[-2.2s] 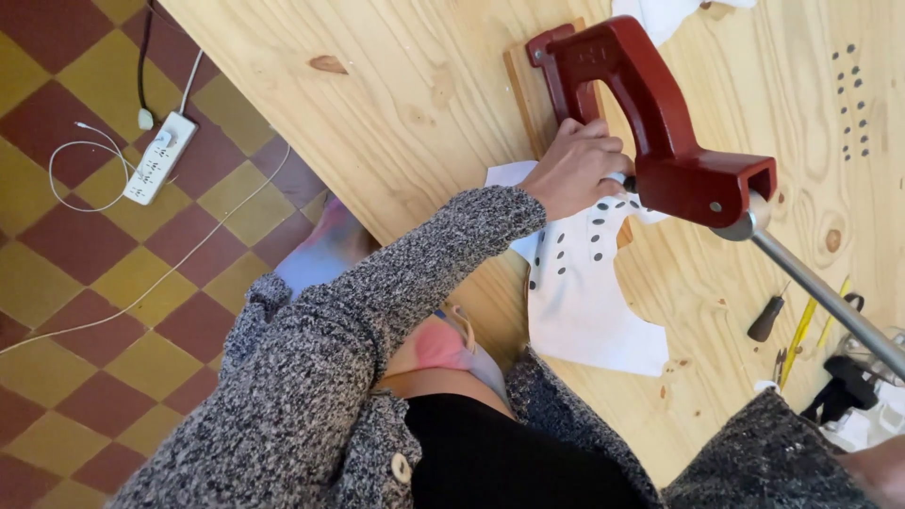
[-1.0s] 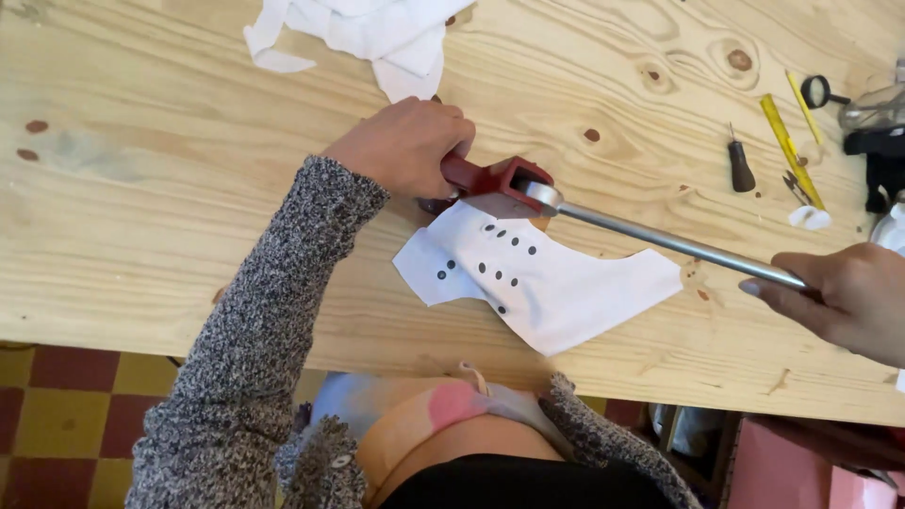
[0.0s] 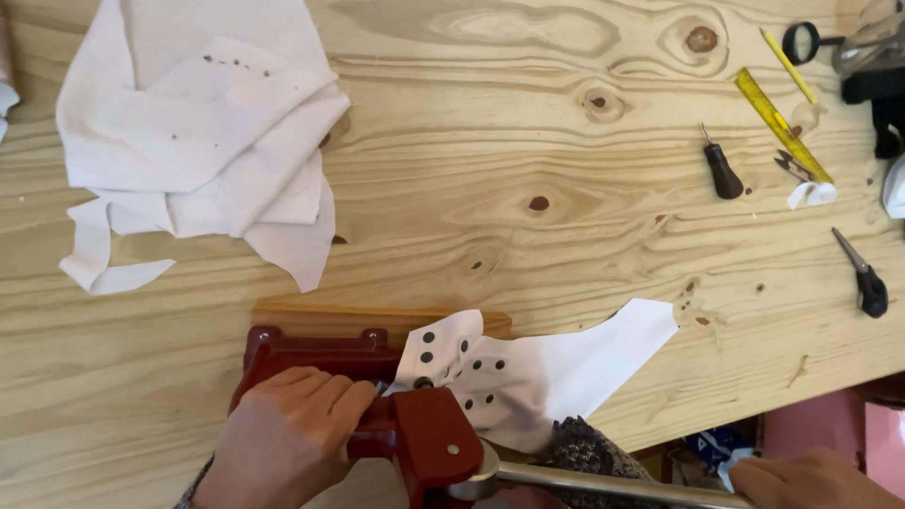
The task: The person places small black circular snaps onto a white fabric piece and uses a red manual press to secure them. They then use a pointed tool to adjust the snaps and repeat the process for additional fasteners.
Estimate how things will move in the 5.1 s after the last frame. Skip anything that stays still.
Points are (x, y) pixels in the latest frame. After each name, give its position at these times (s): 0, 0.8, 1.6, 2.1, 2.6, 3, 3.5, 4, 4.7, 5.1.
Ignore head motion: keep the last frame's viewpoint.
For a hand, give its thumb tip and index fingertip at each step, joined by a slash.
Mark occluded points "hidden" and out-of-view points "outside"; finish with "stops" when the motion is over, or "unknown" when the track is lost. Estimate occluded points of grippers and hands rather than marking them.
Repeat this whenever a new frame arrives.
red manual snap press with metal lever: (389, 424) (394, 403) (393, 424) (403, 402) (410, 376) (406, 384) stops
left hand: (327, 407)/(351, 416) (369, 410)/(354, 413) (367, 419)/(357, 424) (379, 416)/(355, 409) (372, 417)/(342, 406) (380, 423)/(345, 408) (378, 422)/(345, 401) (378, 421)/(346, 398) (376, 417)/(346, 398) (371, 412)/(348, 411)
right hand: outside/(761, 506) (737, 451)/(759, 475) (737, 475)/(752, 503) (727, 460)/(716, 425) (732, 416)/(709, 395) (745, 424)/(723, 420) (740, 425)/(725, 422) (739, 429)/(726, 432) (720, 445)/(716, 438) (755, 435)/(739, 449)

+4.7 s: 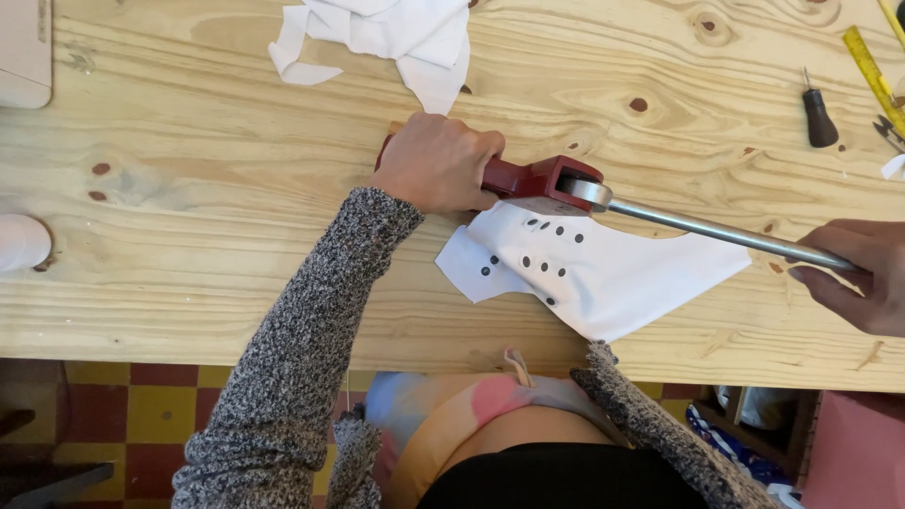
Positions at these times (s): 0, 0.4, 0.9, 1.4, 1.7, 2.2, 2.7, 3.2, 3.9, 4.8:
red manual snap press with metal lever: (515, 180) (514, 188) (504, 198) (509, 187) (504, 194) (512, 173) (517, 173) (515, 174) (518, 174) (501, 215)
left hand: (487, 196)/(469, 170) (486, 188)/(472, 174) (496, 182)/(520, 159) (489, 188)/(470, 171) (497, 186)/(511, 165) (492, 191)/(466, 168) (486, 191)/(466, 165) (496, 195)/(464, 168) (495, 194)/(462, 167) (488, 202)/(469, 194)
right hand: (796, 271)/(791, 268) (829, 280)/(812, 290) (823, 291)/(826, 306) (832, 273)/(857, 295) (830, 287)/(826, 299) (790, 272)/(850, 281) (795, 261)/(847, 274) (793, 260)/(841, 277) (795, 257)/(845, 272) (779, 311)/(816, 318)

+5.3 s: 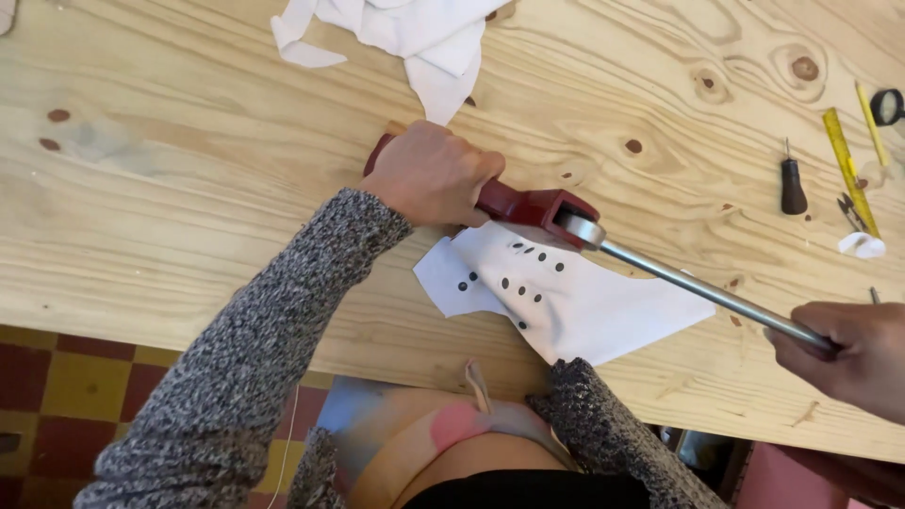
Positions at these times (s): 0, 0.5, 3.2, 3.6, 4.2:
red manual snap press with metal lever: (509, 205) (511, 196) (507, 190) (475, 193) (475, 193)
left hand: (472, 209)/(462, 185) (483, 214)/(464, 181) (478, 209)/(472, 169) (433, 213)/(424, 196) (509, 224)/(490, 211)
right hand: (774, 333)/(835, 364) (778, 329)/(794, 327) unknown

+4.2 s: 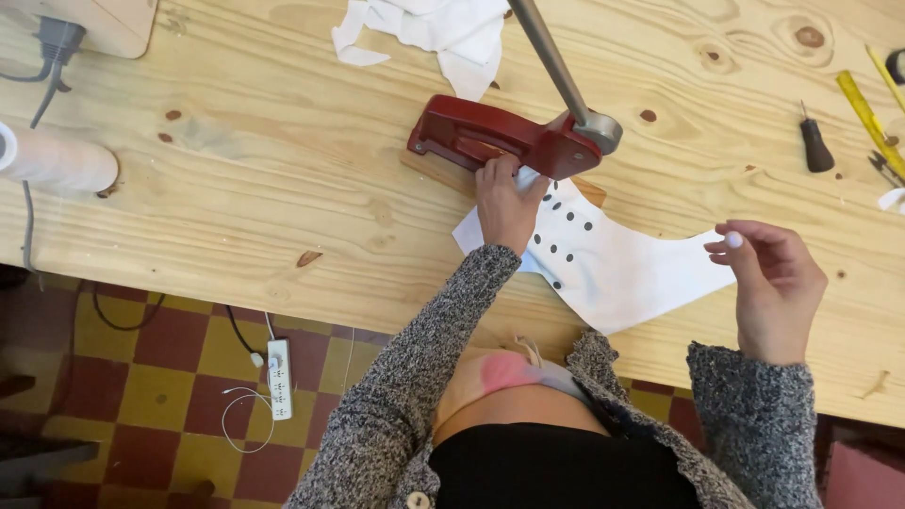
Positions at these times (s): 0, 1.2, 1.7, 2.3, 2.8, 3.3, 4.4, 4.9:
white fabric piece with black snaps: (590, 262) (689, 270) (687, 270) (684, 269) (682, 268) (682, 267) (805, 295) (824, 249)
left hand: (542, 179)/(523, 171) (691, 266)/(683, 276) (698, 268)/(682, 284) (698, 269)/(680, 283) (692, 277)/(705, 279) (692, 275)/(704, 280) (817, 276)/(821, 275) unknown
right hand: (730, 234)/(730, 226) (726, 284)/(718, 291) (735, 287)/(723, 294) (727, 281)/(719, 294) (720, 282)/(726, 287) (721, 282)/(725, 286) unknown

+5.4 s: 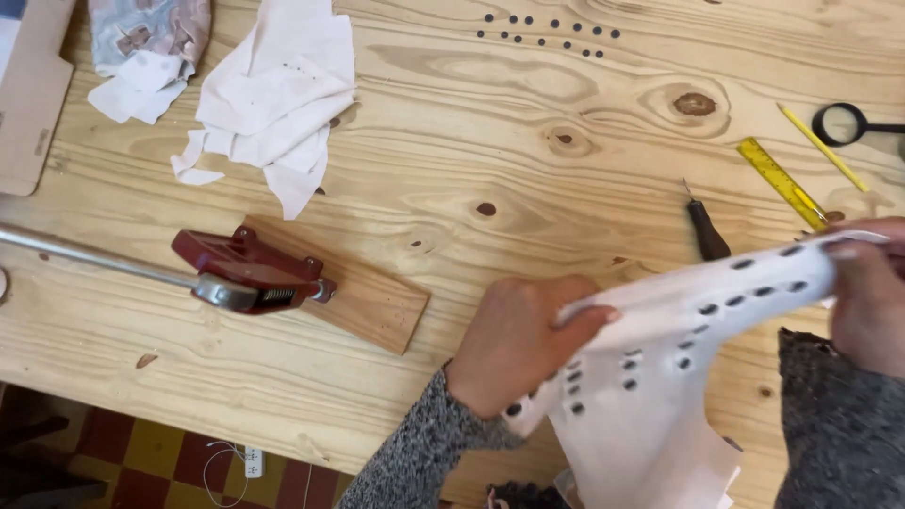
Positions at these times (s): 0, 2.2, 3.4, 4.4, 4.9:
white fabric piece with black snaps: (651, 353) (569, 232) (564, 228) (562, 219) (563, 227)
awl with dark handle: (706, 229) (649, 177) (617, 183) (636, 206) (646, 214)
left hand: (613, 312)/(599, 313) (542, 197)/(536, 199) (542, 195)/(538, 194) (556, 192)/(553, 196) (540, 203)/(534, 204)
right hand: (803, 226)/(812, 216) (678, 166)/(666, 166) (645, 172)/(638, 172) (672, 209)/(660, 222) (686, 223)/(675, 235)

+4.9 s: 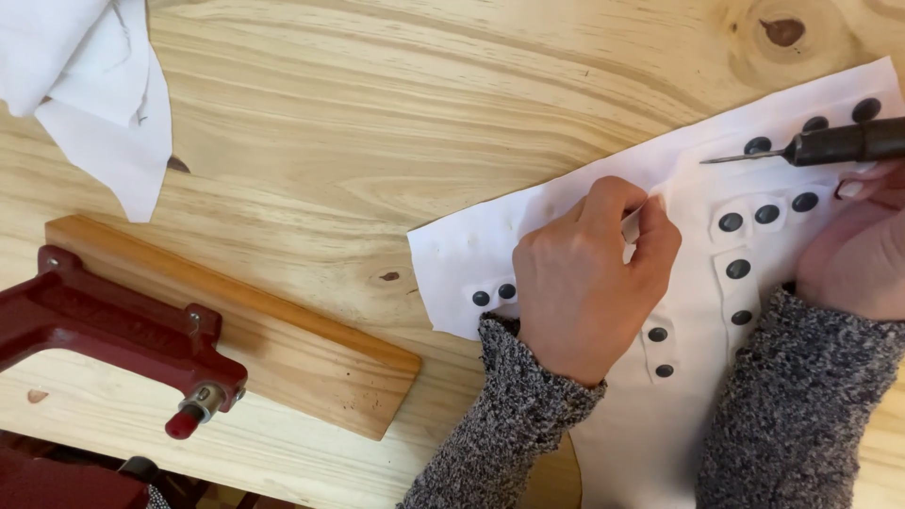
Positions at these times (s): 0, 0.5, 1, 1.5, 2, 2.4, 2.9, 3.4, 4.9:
white fabric piece with black snaps: (693, 290) (692, 294) (691, 292) (690, 292) (686, 291) (686, 291) (684, 290) (638, 218) (687, 303)
awl with dark handle: (827, 146) (823, 151) (833, 147) (823, 152) (822, 147) (822, 148) (824, 147) hidden (814, 196)
left hand: (644, 206)/(631, 213) (660, 203)/(634, 204) (658, 200)/(641, 211) (640, 207)/(618, 223) (632, 196)/(608, 225) (633, 197)/(608, 224) (627, 201)/(604, 224) (753, 252)/(707, 269) (688, 161)/(692, 153)
right hand: outside/(872, 195) outside/(865, 194) (895, 171)/(878, 191) outside/(866, 198) outside/(863, 196) (902, 178)/(868, 200) (899, 174)/(876, 204) unknown

